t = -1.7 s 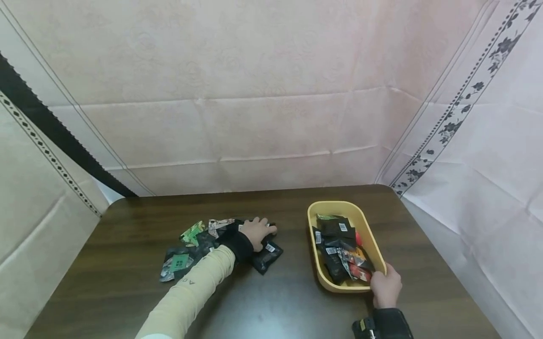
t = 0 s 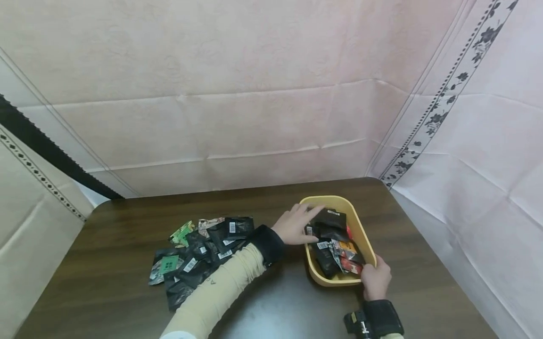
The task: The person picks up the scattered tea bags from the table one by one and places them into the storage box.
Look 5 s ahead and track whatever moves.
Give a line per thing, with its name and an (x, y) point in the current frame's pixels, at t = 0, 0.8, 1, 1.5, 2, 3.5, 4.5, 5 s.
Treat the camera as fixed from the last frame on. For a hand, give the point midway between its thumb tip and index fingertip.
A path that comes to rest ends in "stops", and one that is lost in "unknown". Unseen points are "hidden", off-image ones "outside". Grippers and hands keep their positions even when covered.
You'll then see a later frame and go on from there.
black tea bag: (257, 250) (257, 250) (262, 253) (263, 253) (296, 231) (333, 236) stops
black tea bag: (239, 227) (239, 227) (239, 227) (239, 227) (239, 227) (247, 228) (267, 217) (334, 221)
left hand: (319, 223) (263, 253) (265, 256) (263, 255) (296, 233) (254, 226) (274, 212) (338, 219)

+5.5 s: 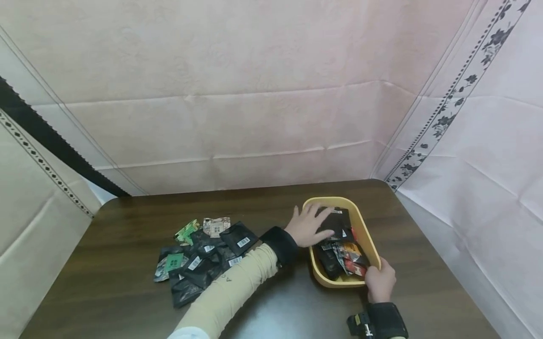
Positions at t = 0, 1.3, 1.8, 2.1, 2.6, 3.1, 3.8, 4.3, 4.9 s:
black tea bag: (239, 238) (239, 239) (272, 224) (306, 223) (337, 234) (334, 230) stops
beige patterned tea bag: (216, 226) (216, 226) (216, 226) (216, 226) (216, 226) (216, 226) (220, 227) (233, 224) (308, 227)
left hand: (330, 219) (247, 235) (277, 224) (312, 223) (345, 234) (304, 225) (231, 231) (234, 223) (312, 229)

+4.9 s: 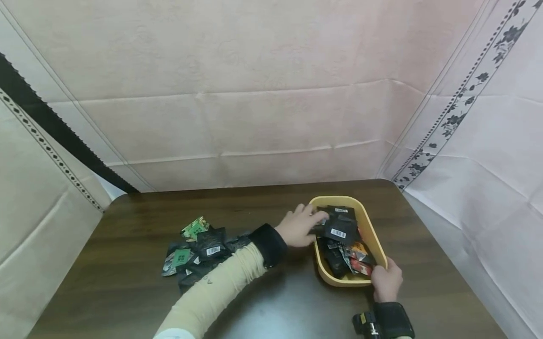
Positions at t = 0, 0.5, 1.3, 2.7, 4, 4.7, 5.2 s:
beige patterned tea bag: (315, 226) (360, 252) stops
black tea bag: (240, 244) (240, 244) hidden (272, 230) (332, 227) stops
left hand: (319, 228) (362, 250) (279, 232) (272, 232) (321, 216) (234, 230) (221, 238)

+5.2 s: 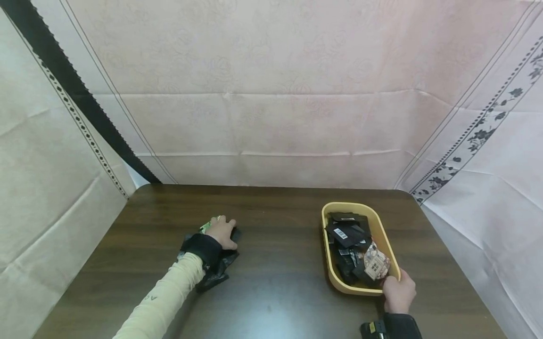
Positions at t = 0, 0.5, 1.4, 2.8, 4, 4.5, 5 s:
black tea bag: (232, 235) (235, 231) (337, 214) (349, 222) stops
green and yellow tea bag: (206, 227) (206, 227) (206, 227) hidden (225, 233) (245, 219) (316, 217)
left hand: (234, 236) (236, 236) (335, 214) (242, 220) (223, 238) (244, 215) (312, 215)

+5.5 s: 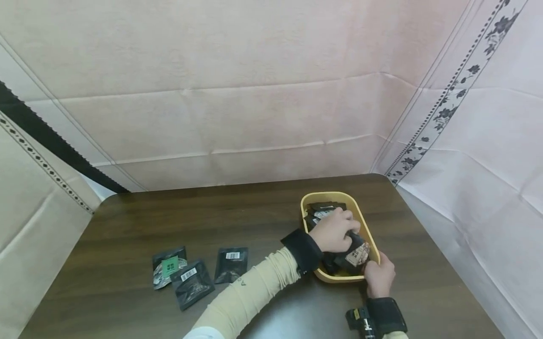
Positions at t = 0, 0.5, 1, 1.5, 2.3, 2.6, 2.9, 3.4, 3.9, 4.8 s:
green and yellow tea bag: (354, 241) (353, 253) stops
black tea bag: (232, 265) (232, 265) (232, 265) (232, 265) (242, 268) (258, 244) (284, 218) (331, 209) (326, 214) (326, 214)
left hand: (349, 236) (347, 234) (282, 235) (244, 269) (240, 267) (254, 247) (281, 224) (336, 208) (335, 215) (241, 245)

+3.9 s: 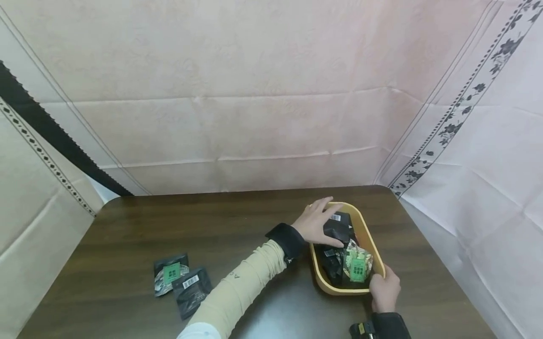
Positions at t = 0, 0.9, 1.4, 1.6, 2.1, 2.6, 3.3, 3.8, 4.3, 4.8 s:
black tea bag: (193, 291) (193, 291) (193, 291) (197, 292) (204, 282) (242, 253) (338, 221) (350, 229) stops
left hand: (341, 224) (245, 252) (204, 290) (204, 290) (204, 280) (240, 254) (343, 220) (355, 224) (297, 211) (208, 229)

